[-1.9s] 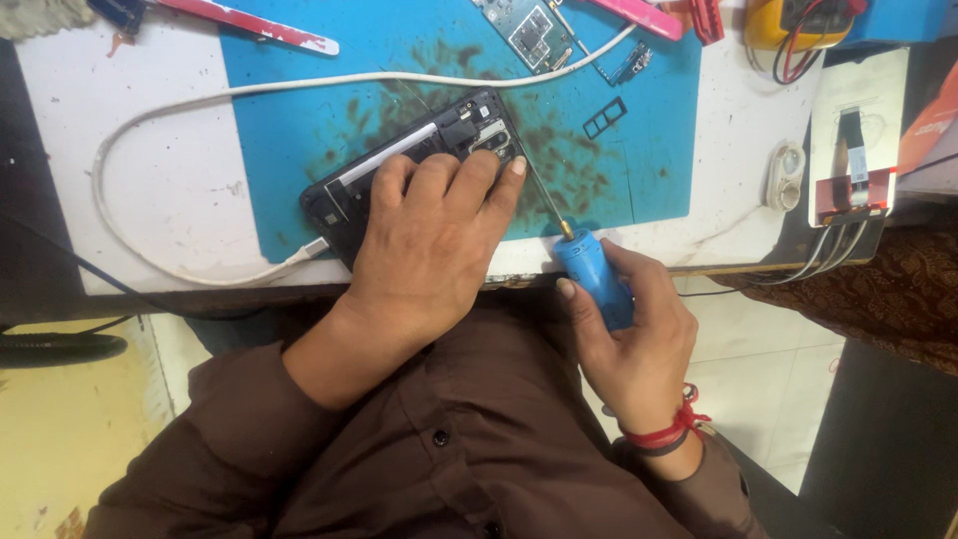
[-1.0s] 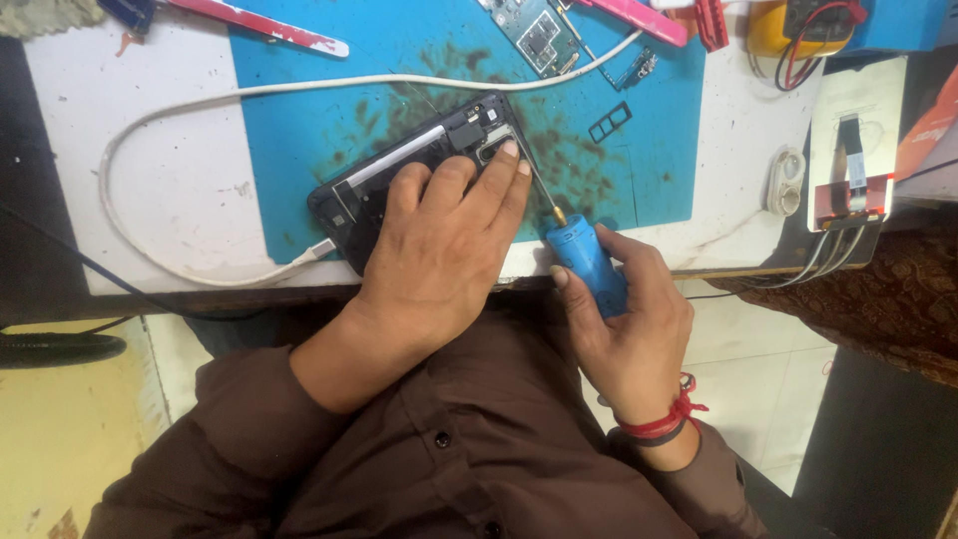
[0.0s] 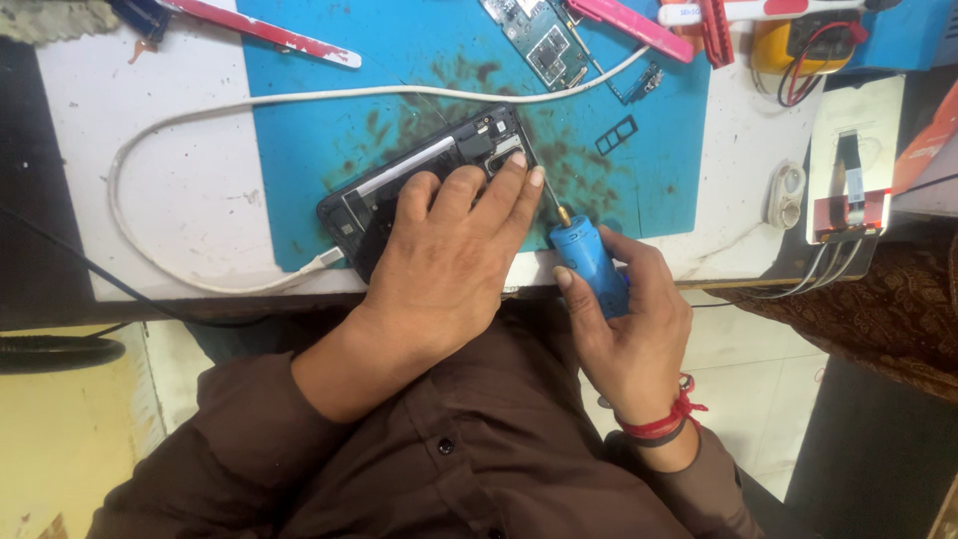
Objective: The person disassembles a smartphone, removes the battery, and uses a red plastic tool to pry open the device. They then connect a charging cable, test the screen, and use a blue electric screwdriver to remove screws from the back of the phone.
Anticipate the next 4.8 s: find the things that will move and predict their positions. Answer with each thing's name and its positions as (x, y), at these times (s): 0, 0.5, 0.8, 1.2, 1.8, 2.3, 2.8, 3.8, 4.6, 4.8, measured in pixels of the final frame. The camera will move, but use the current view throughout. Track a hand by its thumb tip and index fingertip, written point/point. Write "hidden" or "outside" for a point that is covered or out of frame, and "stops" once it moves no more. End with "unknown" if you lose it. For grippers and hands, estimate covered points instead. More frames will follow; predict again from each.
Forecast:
blue electric screwdriver: (584, 255) (583, 245) (585, 244) (586, 242) (593, 235) (601, 225) (587, 229) (548, 233) (670, 197) (730, 149)
left hand: (495, 243)/(531, 166) (492, 242)/(529, 167) (496, 241)/(530, 167) (495, 244)/(530, 165) (494, 242)/(528, 165) (492, 244)/(527, 169) (521, 265)/(526, 175) (507, 301)/(508, 208) (509, 300)/(518, 216) (473, 264)/(441, 170)
right hand: (564, 269)/(606, 234) (563, 258)/(603, 225) (562, 258)/(602, 224) (564, 255)/(603, 221) (573, 252)/(611, 211) (581, 248)/(615, 198) (575, 258)/(604, 203) (546, 269)/(559, 209) (640, 214)/(692, 180) (707, 176)/(764, 145)

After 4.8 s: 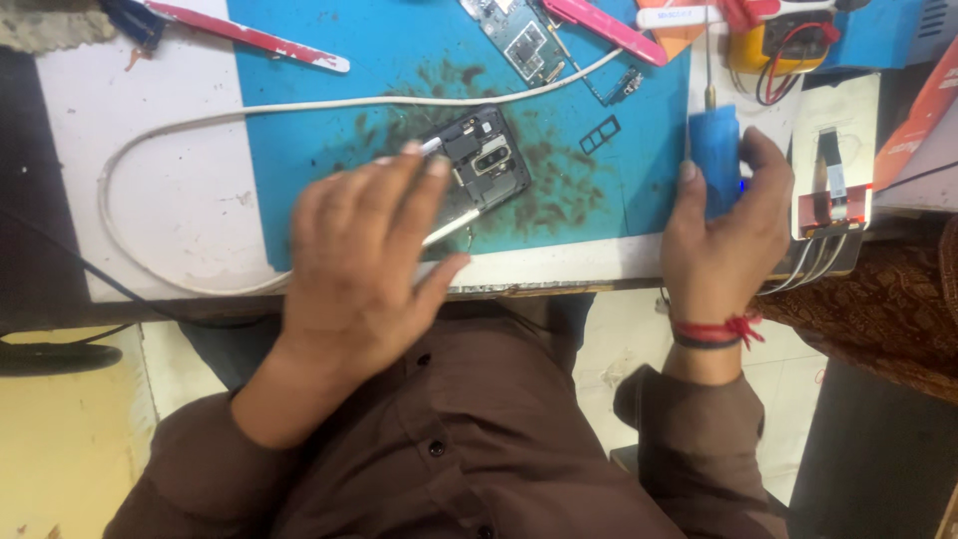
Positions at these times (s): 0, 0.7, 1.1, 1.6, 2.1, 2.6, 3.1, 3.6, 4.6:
blue electric screwdriver: (714, 147) (731, 122) stops
black opened smartphone: (425, 183) (447, 210) (453, 206) (447, 197) (452, 197) (452, 197) (454, 198) (455, 197) (461, 192)
red metal tweezers: (251, 37) (251, 37) (249, 43) (205, 108) (526, 142) (412, 152) (407, 164) (498, 141) (369, 180)
left hand: (465, 261)/(433, 167) (444, 250)/(418, 156) (158, 104)/(134, 62) (274, 127)/(281, 107) (504, 319)/(484, 218) (475, 302)/(465, 230) (466, 300)/(466, 234) (487, 299)/(472, 204) (488, 281)/(488, 224)
right hand: (692, 172)/(745, 141) (522, 221)/(559, 174) (501, 241)/(540, 183) (516, 234)/(555, 176) (491, 147)/(504, 127) (390, 172)/(402, 151) (383, 172)/(397, 157) (475, 138)/(495, 139) (387, 215)/(376, 188)

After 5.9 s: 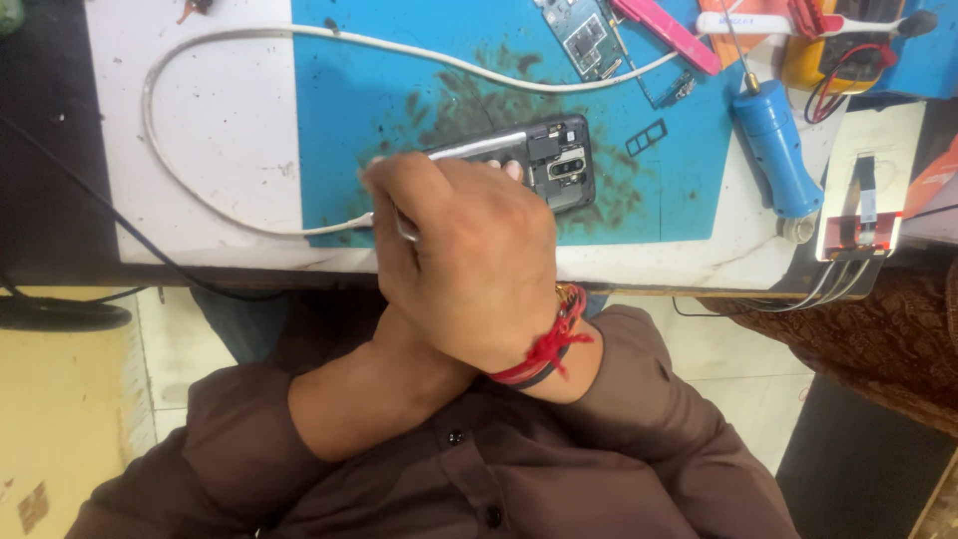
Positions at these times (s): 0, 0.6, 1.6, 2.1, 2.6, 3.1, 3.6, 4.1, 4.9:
red metal tweezers: (401, 222) (636, 167) (469, 200) (481, 231) (469, 224) (668, 172) (645, 177) (674, 236) (512, 280)
left hand: (518, 280)/(522, 209) (517, 314)/(515, 196) (492, 300)/(503, 242) (491, 294)/(503, 228) (508, 301)/(518, 222) (516, 314)/(516, 191) (514, 311)/(513, 189) (516, 308)/(513, 189) (435, 285)/(416, 201)
right hand: (386, 195)/(390, 191) (588, 132)/(601, 149) (435, 201)/(443, 200) (436, 222)/(442, 207) (446, 231)/(444, 217) (664, 166)/(659, 148) (618, 150)/(629, 143) (619, 187)/(629, 186) (485, 279)/(491, 268)

